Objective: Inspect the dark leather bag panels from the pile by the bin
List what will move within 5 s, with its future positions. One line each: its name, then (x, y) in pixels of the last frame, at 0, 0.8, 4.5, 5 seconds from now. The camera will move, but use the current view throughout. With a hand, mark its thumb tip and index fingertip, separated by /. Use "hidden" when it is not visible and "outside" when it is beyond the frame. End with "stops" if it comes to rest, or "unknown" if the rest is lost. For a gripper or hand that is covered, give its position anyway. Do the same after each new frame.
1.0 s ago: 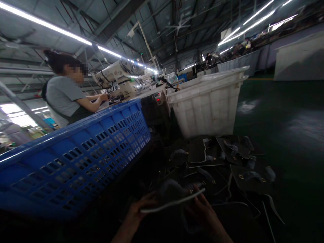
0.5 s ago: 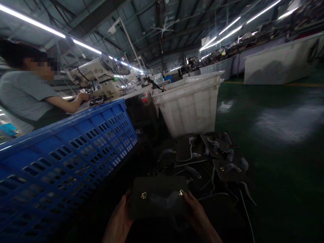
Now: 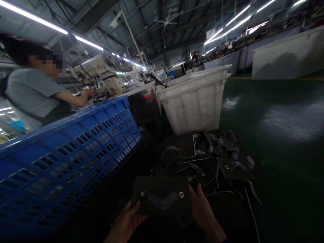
dark leather panel with wrapped handle: (162, 196) (156, 187) hidden hidden
dark leather panel with wrapped handle: hidden hidden (183, 223) (170, 194)
left hand: (140, 200)/(140, 192) (134, 196)/(129, 183) outside/(178, 236) (142, 196)/(149, 190)
right hand: (199, 184)/(183, 182) (196, 201)/(186, 180) (198, 214)/(191, 211) (192, 186)/(189, 184)

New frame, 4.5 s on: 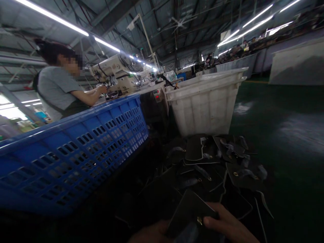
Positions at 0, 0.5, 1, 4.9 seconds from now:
dark leather panel with wrapped handle: (190, 221) (177, 192) (169, 189) hidden
left hand: (180, 241)/(185, 233) (150, 190)/(157, 186) (149, 190)/(145, 182) (163, 187)/(167, 186)
right hand: (206, 214)/(198, 211) (200, 188)/(196, 185) (201, 192)/(196, 176) (234, 189)/(222, 177)

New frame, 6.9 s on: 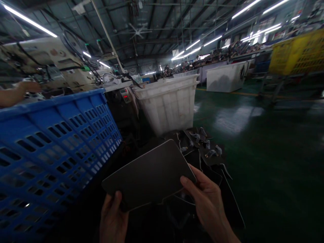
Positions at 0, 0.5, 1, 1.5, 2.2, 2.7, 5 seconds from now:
dark leather panel with wrapped handle: hidden hidden hidden (164, 202) (137, 208) (128, 194) (187, 181)
left hand: (119, 190)/(115, 181) (98, 200)/(109, 189) (75, 213)/(89, 203) (100, 197)/(110, 193) (109, 201)/(118, 195) (104, 199)/(108, 192) (123, 196)/(130, 184)

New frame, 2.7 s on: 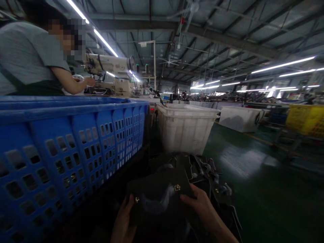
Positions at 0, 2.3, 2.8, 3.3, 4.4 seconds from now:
dark leather panel with wrapped handle: (158, 199) (210, 207) hidden hidden hidden
dark leather panel with wrapped handle: hidden hidden hidden (192, 218) (179, 200)
left hand: (134, 196)/(135, 191) (157, 198)/(158, 190) (158, 193)/(159, 192) (165, 193)/(166, 193) (155, 199)/(153, 191)
right hand: (183, 196)/(179, 186) (249, 214)/(243, 209) unknown

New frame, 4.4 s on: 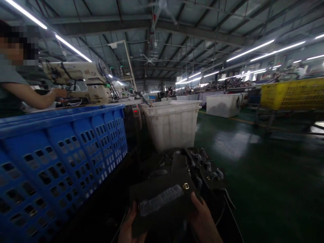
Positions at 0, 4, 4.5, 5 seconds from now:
dark leather panel with wrapped handle: hidden hidden (159, 201) (148, 217)
left hand: (138, 207)/(138, 198) (129, 204)/(133, 201) (115, 205)/(135, 194) unknown

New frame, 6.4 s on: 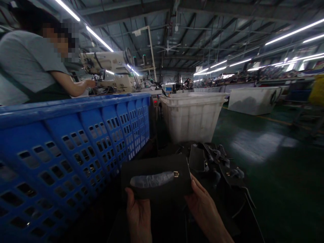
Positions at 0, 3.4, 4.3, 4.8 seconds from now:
dark leather panel with wrapped handle: hidden (198, 183) (199, 175) (88, 58)
left hand: (127, 186)/(131, 175) (173, 199)/(174, 182) (159, 180)/(162, 175) (136, 182)/(143, 178)
right hand: (192, 180)/(187, 171) (234, 187)/(233, 173) unknown

